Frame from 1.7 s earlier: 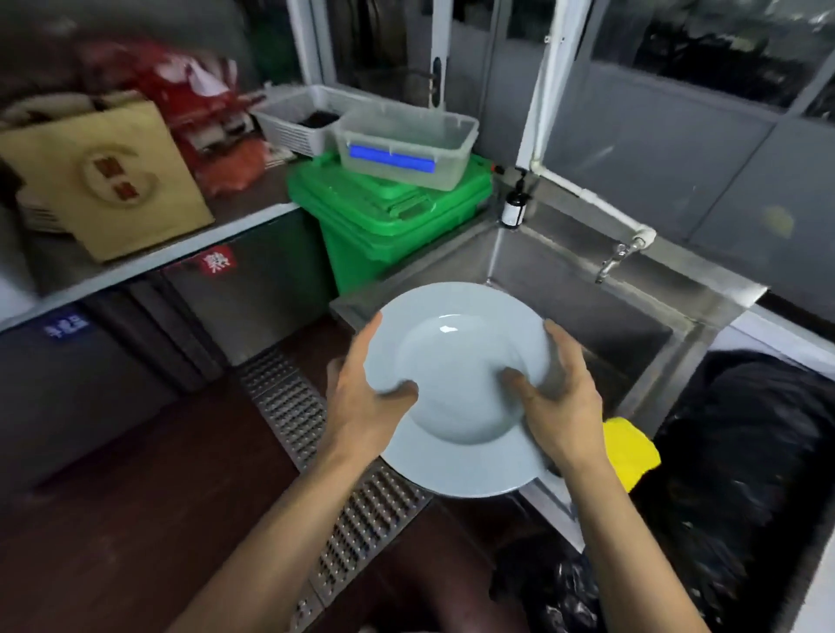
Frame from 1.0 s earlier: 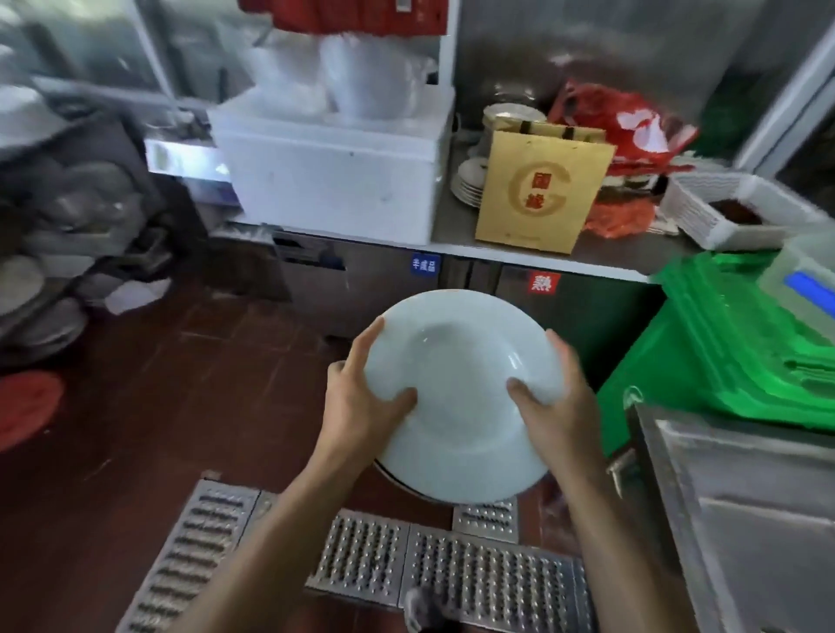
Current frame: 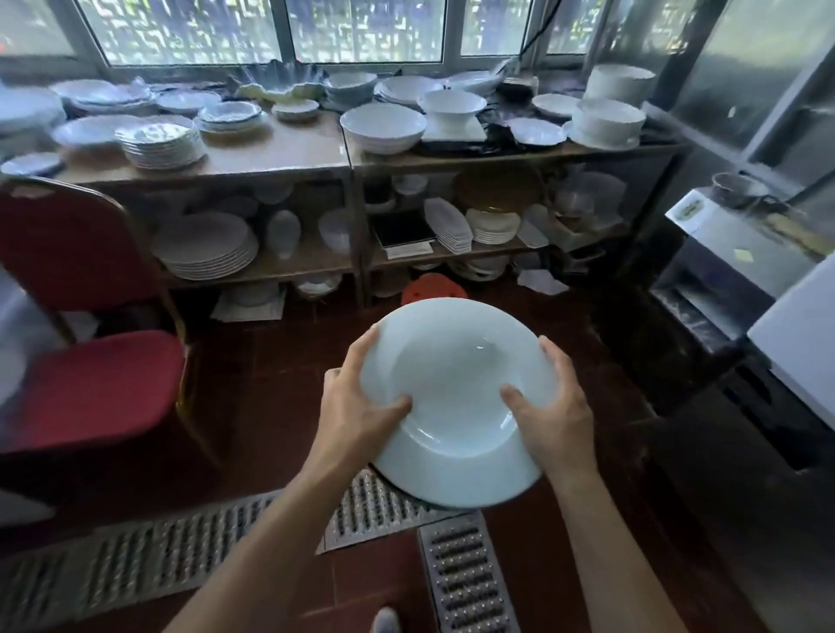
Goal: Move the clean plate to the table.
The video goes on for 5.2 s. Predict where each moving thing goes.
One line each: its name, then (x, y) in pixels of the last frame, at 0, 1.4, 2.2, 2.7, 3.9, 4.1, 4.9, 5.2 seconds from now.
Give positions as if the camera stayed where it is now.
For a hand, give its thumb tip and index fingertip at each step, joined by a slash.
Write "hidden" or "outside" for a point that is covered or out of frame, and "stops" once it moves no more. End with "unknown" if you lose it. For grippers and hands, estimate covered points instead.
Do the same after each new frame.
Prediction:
stack of pale blue wide-rimmed plates: (455, 401) (283, 186) (285, 142) (297, 142) (319, 145) stops
left hand: (410, 395)/(381, 322) (245, 161)/(220, 131) (256, 112)/(241, 91) (272, 115)/(262, 97) (297, 122)/(289, 109) (298, 123)/(290, 111) (298, 95)/(302, 91) (315, 81)/(320, 78)
right hand: (506, 387)/(544, 337) (293, 154)/(307, 131) (295, 117)/(308, 101) (306, 117)/(319, 106) (329, 126)/(342, 117) (329, 126)/(342, 117) (320, 97)/(324, 92) (333, 87)/(336, 81)

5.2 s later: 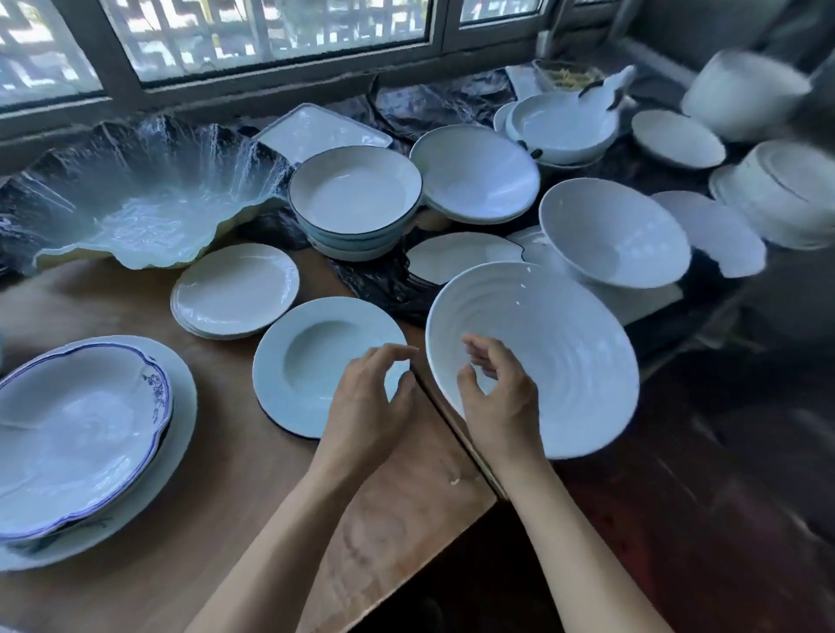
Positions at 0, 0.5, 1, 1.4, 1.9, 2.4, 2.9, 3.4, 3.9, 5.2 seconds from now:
left hand: (410, 373)/(419, 351) (656, 419)/(679, 408) outside outside unknown
right hand: (468, 367)/(466, 341) (715, 455)/(722, 423) outside outside unknown

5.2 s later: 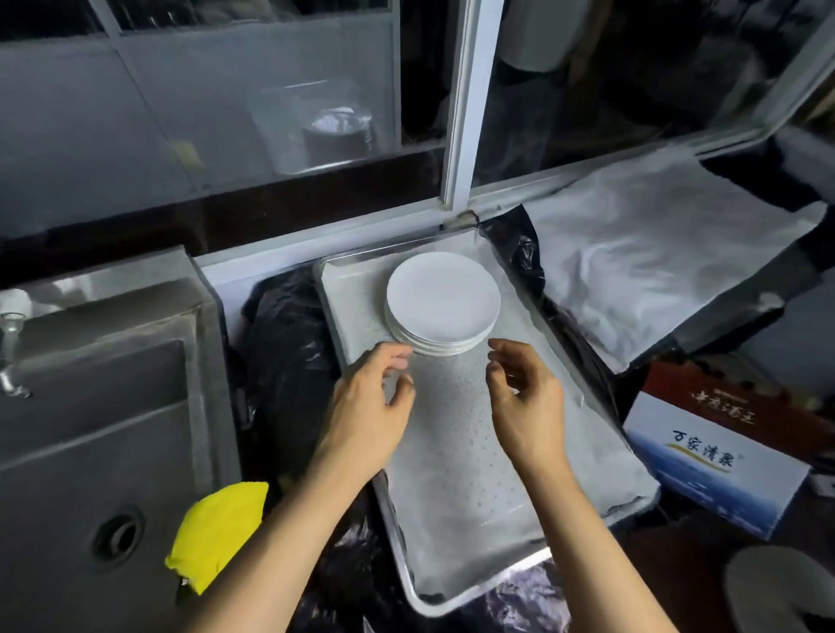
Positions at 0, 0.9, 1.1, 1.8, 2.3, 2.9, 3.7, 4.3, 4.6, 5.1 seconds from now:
stack of flat white plates: (442, 301) (443, 300) (443, 301) (448, 296) (434, 296) (322, 321) outside hidden hidden hidden
left hand: (405, 378)/(413, 351) (432, 301)/(388, 292) (431, 298)/(384, 286) (429, 292)/(394, 277) (413, 295)/(374, 276) (291, 334)/(233, 320) outside unknown
right hand: (496, 367)/(489, 346) (469, 288)/(488, 275) (465, 285)/(480, 269) (473, 285)/(486, 268) (458, 279)/(471, 260) (341, 293)/(352, 261) outside unknown

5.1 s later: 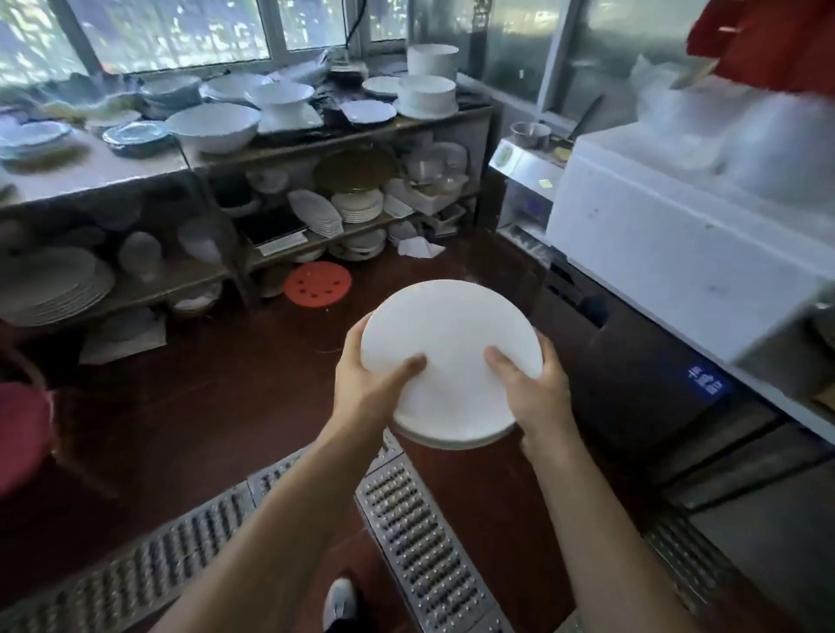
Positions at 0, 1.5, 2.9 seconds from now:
stack of flat white plates: (451, 362) (99, 164) (49, 132)
left hand: (418, 351)/(375, 308) (78, 162)/(38, 152) (36, 131)/(9, 129)
right hand: (481, 344)/(512, 320) (117, 151)/(130, 140) (61, 122)/(73, 118)

